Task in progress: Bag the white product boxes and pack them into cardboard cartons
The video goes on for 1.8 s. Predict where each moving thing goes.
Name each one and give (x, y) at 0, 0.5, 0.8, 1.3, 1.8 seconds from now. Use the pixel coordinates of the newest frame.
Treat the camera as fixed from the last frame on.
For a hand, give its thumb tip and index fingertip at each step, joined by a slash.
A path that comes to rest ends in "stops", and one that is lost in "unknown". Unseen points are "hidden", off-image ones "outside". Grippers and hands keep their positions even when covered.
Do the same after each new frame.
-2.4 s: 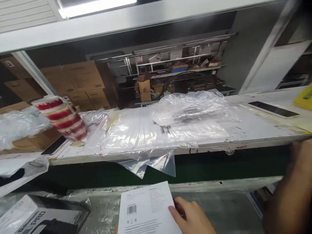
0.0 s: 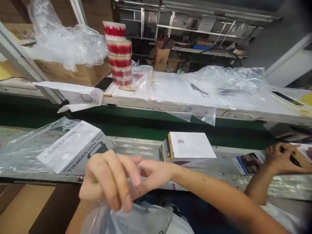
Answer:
clear plastic bag: (127, 218) (173, 180) (191, 172) (203, 166) (200, 183)
left hand: (98, 201)/(105, 211) (162, 133)/(173, 134) (191, 160)/(186, 158) (170, 160)/(169, 154) (205, 164)/(203, 159)
right hand: (139, 200)/(119, 174) (179, 166)/(180, 163) (196, 158)/(196, 157) (235, 152)/(221, 161) (212, 165)/(210, 168)

